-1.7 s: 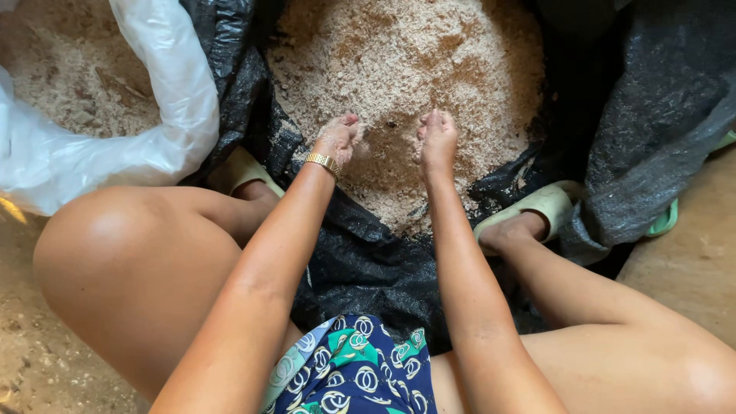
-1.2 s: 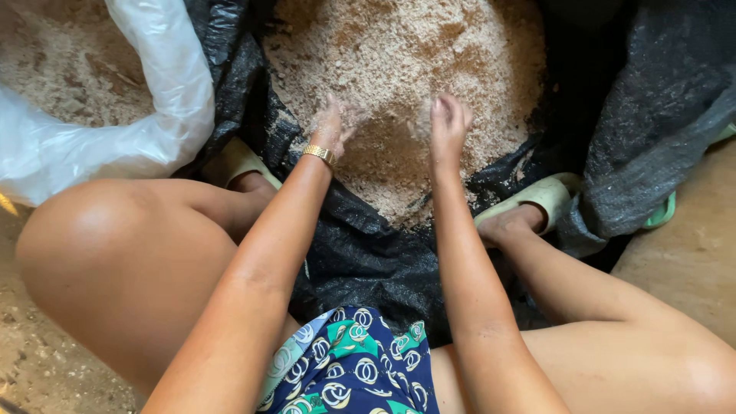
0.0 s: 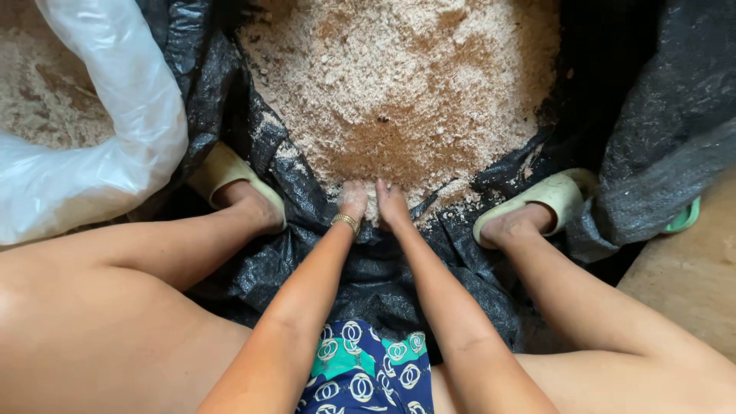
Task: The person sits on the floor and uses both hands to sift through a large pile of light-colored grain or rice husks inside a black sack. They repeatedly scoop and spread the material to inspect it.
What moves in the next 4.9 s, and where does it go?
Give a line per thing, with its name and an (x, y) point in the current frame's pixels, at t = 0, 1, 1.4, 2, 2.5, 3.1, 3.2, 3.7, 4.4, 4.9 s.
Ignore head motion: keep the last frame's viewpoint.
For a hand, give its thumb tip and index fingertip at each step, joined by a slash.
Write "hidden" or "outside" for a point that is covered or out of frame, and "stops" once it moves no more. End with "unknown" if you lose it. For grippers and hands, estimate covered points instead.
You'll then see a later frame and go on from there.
pile of light-colored grain husks: (397, 83) (407, 84) (408, 83) (405, 93) (403, 102) (402, 93) (403, 95) (401, 93) (401, 94) (401, 83)
left hand: (356, 180)/(358, 189) (373, 104)/(376, 105) (376, 96)/(388, 111) (373, 100)/(376, 102) (357, 101)/(378, 125) (350, 117)/(362, 129) (344, 113)/(353, 130) (345, 144)/(349, 131) (362, 136)/(365, 130) (338, 128)/(342, 123)
right hand: (379, 177)/(388, 190) (385, 128)/(391, 122) (398, 115)/(390, 116) (414, 117)/(419, 101) (389, 142)/(405, 122) (406, 128)/(402, 131) (410, 127)/(404, 134) (408, 136)/(401, 139) (393, 152)/(387, 134) (408, 143)/(400, 156)

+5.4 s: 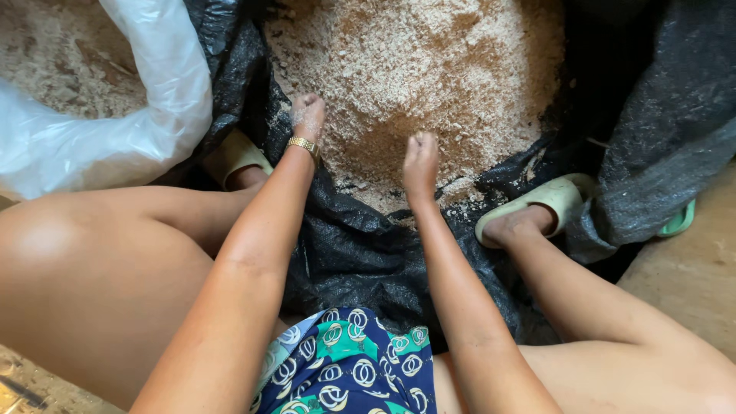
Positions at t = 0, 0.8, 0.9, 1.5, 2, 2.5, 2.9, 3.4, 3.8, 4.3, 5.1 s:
pile of light-colored grain husks: (412, 83) (411, 77) (410, 78) (412, 84) (418, 112) (400, 114) (393, 118) (399, 123) stops
left hand: (327, 105)/(329, 103) (362, 176)/(350, 162) (363, 187)/(357, 179) (354, 127)/(366, 141) (367, 93)/(374, 116) (366, 135)/(371, 130) (375, 121)/(375, 128) (396, 131)/(403, 117) (407, 127)/(413, 121) (407, 131)/(413, 130) (380, 111)/(379, 122)
right hand: (411, 142)/(410, 142) (381, 204)/(377, 198) (384, 201)/(380, 193) (403, 148)/(396, 159) (406, 137)/(401, 143) (407, 152)/(392, 166) (406, 144)/(394, 140) (412, 143)/(402, 131) (409, 139)/(402, 139) (404, 136)/(396, 148) (410, 133)/(415, 160)

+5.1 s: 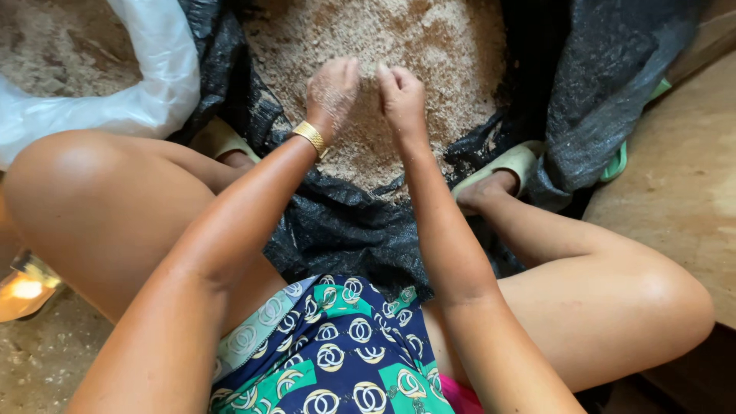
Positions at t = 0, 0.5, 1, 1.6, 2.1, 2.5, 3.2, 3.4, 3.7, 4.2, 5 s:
pile of light-colored grain husks: (377, 71) (371, 77) (373, 82) (379, 85) (375, 85) (375, 74) (377, 55) (377, 55) (378, 43) (377, 50) (377, 56)
left hand: (354, 63)/(353, 77) (331, 129)/(332, 134) (366, 198)/(364, 201) (363, 210)/(361, 213) (358, 209)/(358, 213) (358, 203)/(355, 209) (361, 212)/(360, 211) (361, 212)/(360, 210) (361, 212)/(360, 210) (338, 155)/(328, 142) (339, 130)/(324, 127)
right hand: (380, 66)/(387, 91) (439, 164)/(447, 166) (399, 178)/(415, 165) (395, 182)/(404, 190) (374, 163)/(380, 166) (362, 172)/(364, 175) (371, 122)/(359, 132) (364, 123)/(366, 124) (382, 113)/(384, 121) (391, 130)/(388, 133) (404, 125)/(403, 131)

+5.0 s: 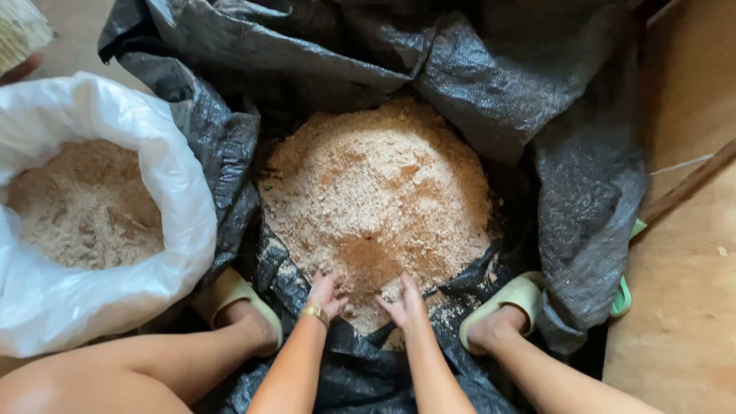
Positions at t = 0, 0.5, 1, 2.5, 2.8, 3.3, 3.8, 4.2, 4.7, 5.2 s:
left hand: (340, 272)/(326, 267) (370, 230)/(358, 231) (371, 201)/(364, 200) (352, 223)/(358, 226) (332, 209)/(344, 223) (323, 209)/(321, 213) (347, 206)/(341, 217) (387, 214)/(374, 222) (391, 205)/(380, 203) (364, 207)/(376, 220)
right hand: (403, 267)/(402, 269) (380, 226)/(388, 222) (391, 221)/(400, 213) (397, 232)/(396, 227) (396, 228)/(400, 221) (422, 232)/(434, 226) (405, 227)/(415, 229) (396, 222)/(391, 226) (390, 212)/(394, 212) (400, 214)/(392, 216)

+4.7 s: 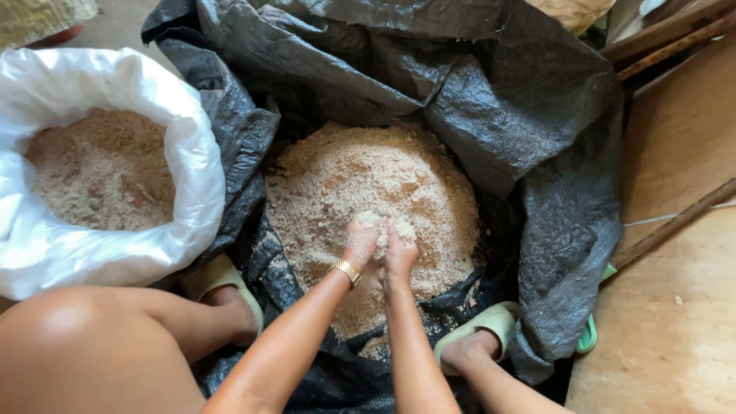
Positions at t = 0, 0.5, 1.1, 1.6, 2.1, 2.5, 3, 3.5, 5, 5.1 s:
left hand: (388, 218)/(378, 215) (365, 214)/(374, 228) (366, 240)/(366, 241) (361, 257)/(357, 255) (349, 258)/(352, 260) (352, 258)/(357, 262) (345, 261)/(351, 265) (315, 221)/(312, 225) (352, 240)/(355, 243) (358, 242)/(360, 244)
right hand: (388, 223)/(390, 225) (397, 226)/(388, 227) (385, 234)/(380, 246) (376, 257)/(383, 240) (380, 252)/(377, 256) (373, 256)/(373, 256) (386, 255)/(376, 268) (403, 259)/(409, 257) (403, 246)/(390, 243) (392, 247)/(387, 242)

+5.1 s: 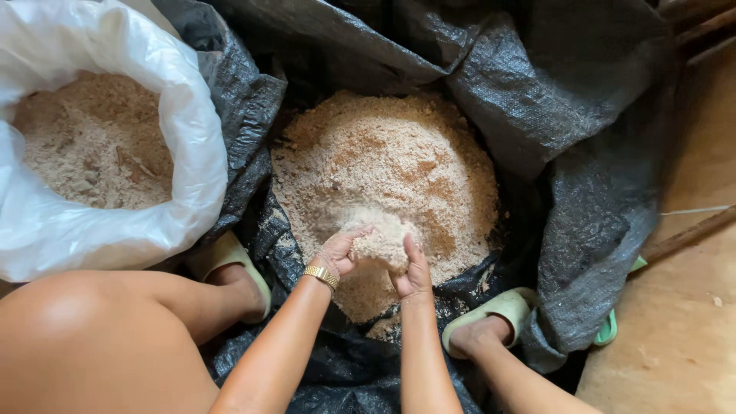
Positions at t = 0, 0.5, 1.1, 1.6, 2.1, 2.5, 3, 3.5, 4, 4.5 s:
left hand: (370, 228)/(372, 229) (364, 215)/(369, 227) (372, 229)/(369, 221) (373, 217)/(372, 227) (367, 223)/(372, 221) (372, 234)/(372, 227) (365, 232)/(373, 226) (367, 235)/(369, 235) (369, 222)/(373, 246) (377, 233)/(378, 238)
right hand: (407, 234)/(402, 228) (412, 226)/(404, 226) (408, 219)/(394, 212) (402, 218)/(392, 227) (398, 228)/(391, 216) (389, 234)/(387, 223) (395, 233)/(391, 231) (394, 231)/(393, 243) (391, 232)/(387, 248) (383, 235)/(384, 248)

